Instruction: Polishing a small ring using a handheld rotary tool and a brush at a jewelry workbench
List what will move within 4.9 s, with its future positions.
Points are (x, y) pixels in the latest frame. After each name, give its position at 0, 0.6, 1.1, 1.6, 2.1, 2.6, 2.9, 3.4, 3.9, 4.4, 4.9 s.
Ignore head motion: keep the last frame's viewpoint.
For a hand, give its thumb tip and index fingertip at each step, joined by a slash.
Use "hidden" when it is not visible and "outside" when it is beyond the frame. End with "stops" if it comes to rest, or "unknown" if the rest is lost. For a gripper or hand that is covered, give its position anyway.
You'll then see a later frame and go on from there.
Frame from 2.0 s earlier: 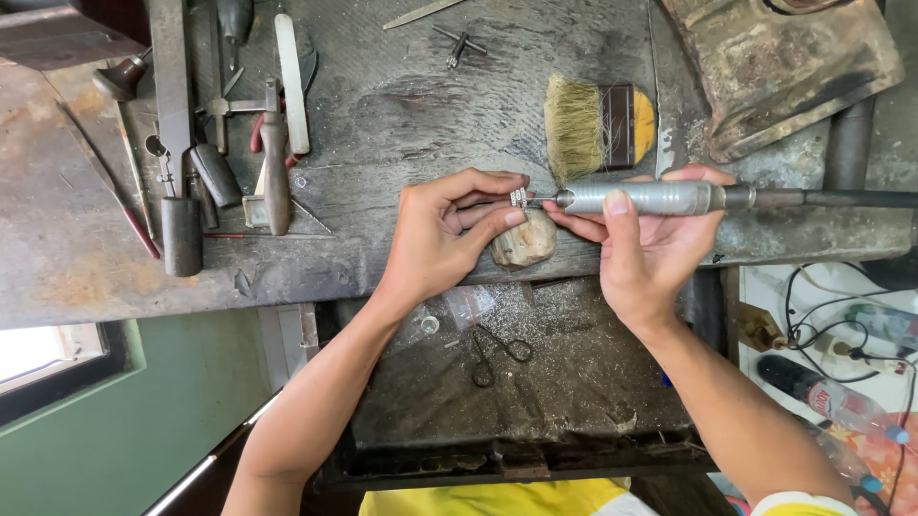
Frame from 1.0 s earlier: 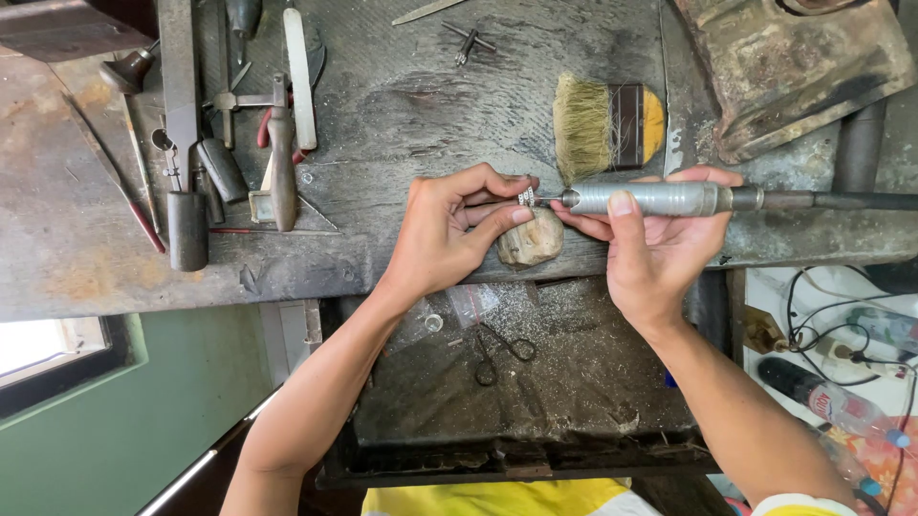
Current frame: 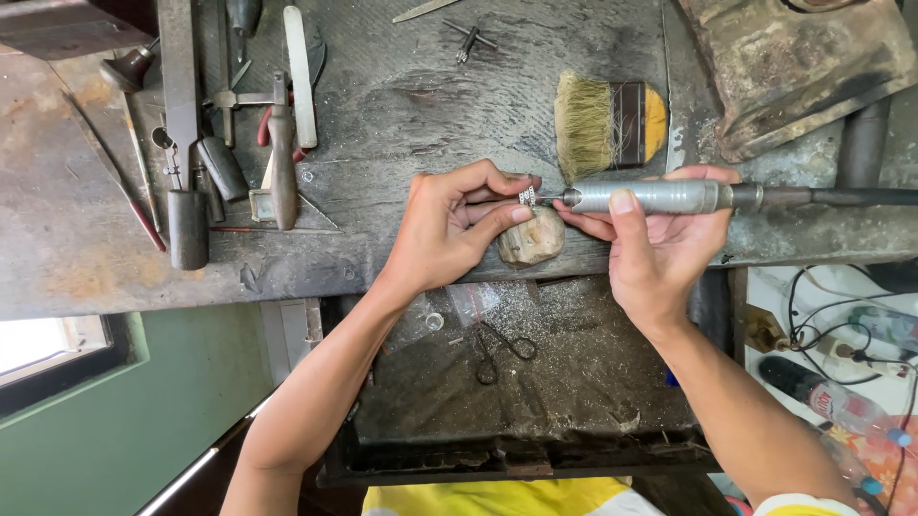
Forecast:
left hand: (529, 213)/(517, 204) (530, 214)/(531, 196) (530, 213)/(522, 204) (530, 213)/(518, 205) (529, 214)/(518, 204) (529, 213)/(518, 205) (532, 216)/(530, 192) (534, 214)/(531, 187) (532, 215)/(525, 201) stops
right hand: (620, 195)/(677, 177) (625, 195)/(683, 179) (620, 193)/(681, 174) (621, 193)/(679, 177) (621, 193)/(672, 176) (621, 193)/(670, 177) (639, 198)/(683, 181) (614, 201)/(681, 180) stops

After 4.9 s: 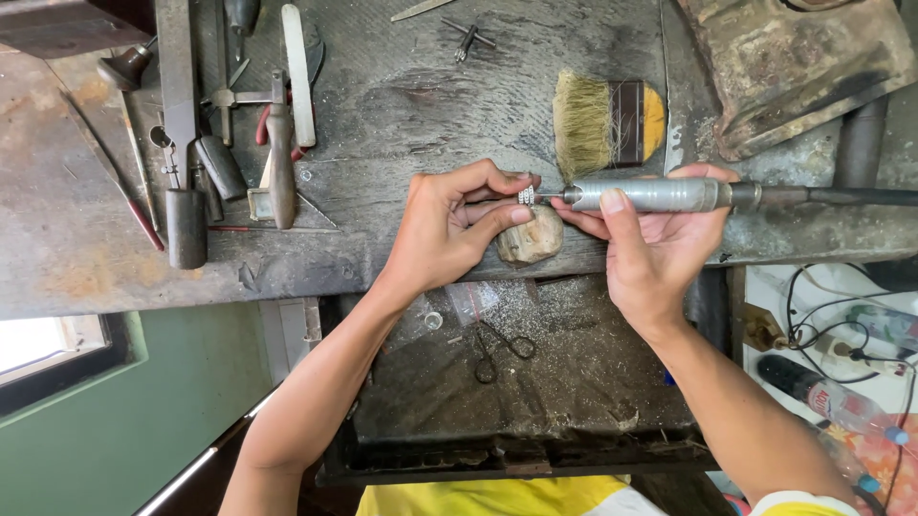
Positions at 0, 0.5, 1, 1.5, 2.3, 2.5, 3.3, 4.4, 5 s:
left hand: (528, 212)/(518, 204) (529, 213)/(516, 205) (528, 213)/(516, 205) (530, 214)/(522, 194) (530, 214)/(526, 196) (528, 211)/(528, 183) (528, 210)/(524, 189) (529, 209)/(519, 195) (528, 209)/(517, 199)

